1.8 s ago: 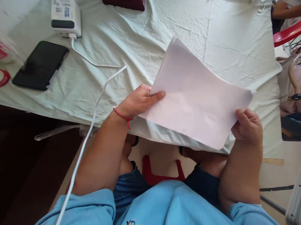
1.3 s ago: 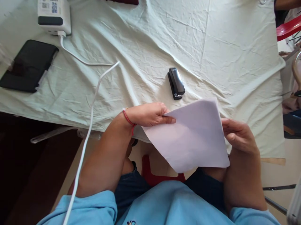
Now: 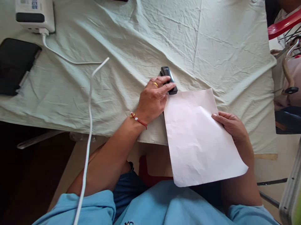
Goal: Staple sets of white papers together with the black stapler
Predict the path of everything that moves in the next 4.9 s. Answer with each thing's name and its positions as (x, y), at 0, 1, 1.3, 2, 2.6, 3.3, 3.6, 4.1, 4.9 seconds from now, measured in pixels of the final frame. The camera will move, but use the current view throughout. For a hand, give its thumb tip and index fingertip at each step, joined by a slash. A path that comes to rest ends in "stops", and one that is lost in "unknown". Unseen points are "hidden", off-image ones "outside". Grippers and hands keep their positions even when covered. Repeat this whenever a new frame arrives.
stack of white papers: (200, 139) (196, 134) (214, 122) (193, 104) (183, 104) (182, 99) (181, 99) (183, 97) (184, 97)
left hand: (164, 95)/(176, 85) (161, 98)/(176, 91) (164, 99)/(177, 79) (169, 101)/(165, 106) (158, 97)/(156, 98) (153, 89)/(153, 98) (155, 93)/(150, 98) (153, 87)/(150, 95) (157, 87)/(144, 87)
right hand: (209, 115)/(212, 119) (208, 115)/(207, 117) (231, 110)/(232, 110) (216, 99)/(214, 97) (207, 99)/(210, 100) (207, 92)/(209, 96) (210, 92)/(213, 96) (209, 95)/(213, 92) (213, 96)/(216, 93)

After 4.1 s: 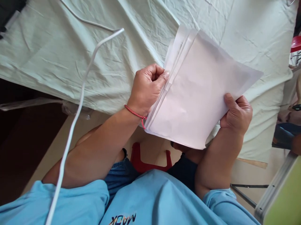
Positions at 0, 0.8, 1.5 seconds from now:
left hand: (170, 71)/(165, 79) (177, 70)/(162, 67) (173, 77)/(172, 83)

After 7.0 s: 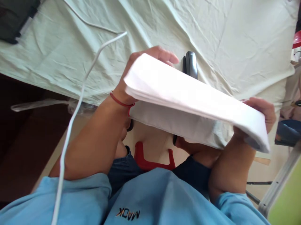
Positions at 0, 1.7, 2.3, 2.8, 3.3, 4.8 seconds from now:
stack of white papers: (198, 99) (200, 128) (204, 124) (207, 125) (208, 125) (215, 124)
left hand: (178, 75)/(176, 69) (180, 119)/(167, 119) (171, 89)/(179, 84) (176, 83)/(186, 85) (176, 82)/(179, 75) (175, 86)/(185, 85)
right hand: (250, 108)/(252, 100) (221, 122)/(223, 118) (222, 113)/(223, 114) (226, 113)/(225, 113) (224, 112)/(224, 110) (227, 112)/(229, 111)

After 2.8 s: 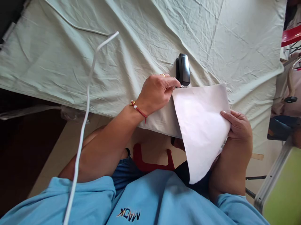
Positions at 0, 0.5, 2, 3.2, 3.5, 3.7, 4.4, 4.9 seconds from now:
stack of white papers: (202, 125) (204, 125) (210, 124) (202, 121) (224, 111) (230, 100) (191, 95) (191, 92)
left hand: (169, 85)/(180, 86) (170, 84)/(173, 77) (169, 88)/(179, 87) (170, 91)/(184, 82) (172, 88)/(183, 72) (182, 73)/(180, 89) (167, 83)/(161, 87) (162, 77)/(167, 81)
right hand: (219, 112)/(219, 113) (218, 112)/(218, 110) (221, 112)/(223, 111) (219, 110)/(219, 108) (241, 109)/(245, 110) (239, 105)/(239, 109) (213, 96)/(216, 95) (213, 95)/(217, 95)

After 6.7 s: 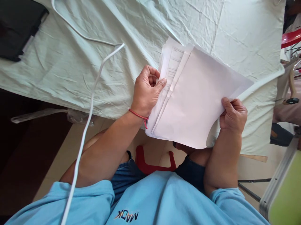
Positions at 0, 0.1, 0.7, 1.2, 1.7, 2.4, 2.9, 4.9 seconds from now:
stack of white papers: (194, 95) (194, 96) (194, 95) (191, 96) (190, 96) (194, 95) (193, 97) (223, 91)
left hand: (171, 77)/(160, 77) (169, 75)/(159, 72) (176, 78)/(166, 93) (179, 84)/(169, 92) (183, 85)/(172, 92) (184, 85)/(179, 86) (185, 86)/(179, 89) (176, 81)/(162, 61)
right hand: (223, 97)/(226, 100) (223, 96)/(226, 101) (224, 96)/(226, 101) (220, 95)/(222, 98) (218, 95)/(220, 100) (221, 93)/(220, 98) (220, 93)/(223, 103) (230, 113)/(247, 107)

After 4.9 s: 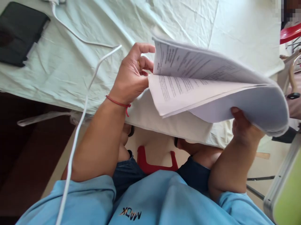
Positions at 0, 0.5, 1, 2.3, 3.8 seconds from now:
stack of white papers: (219, 88) (214, 101) (224, 91) (200, 111) (203, 135)
left hand: (171, 79)/(157, 60) (171, 87)/(171, 70) (170, 86)/(170, 87) (175, 89)/(171, 93) (171, 91)/(174, 83)
right hand: (227, 109)/(245, 103) (224, 109)/(233, 106) (225, 106)/(231, 104) (220, 105)/(220, 105) (215, 106)/(216, 113)

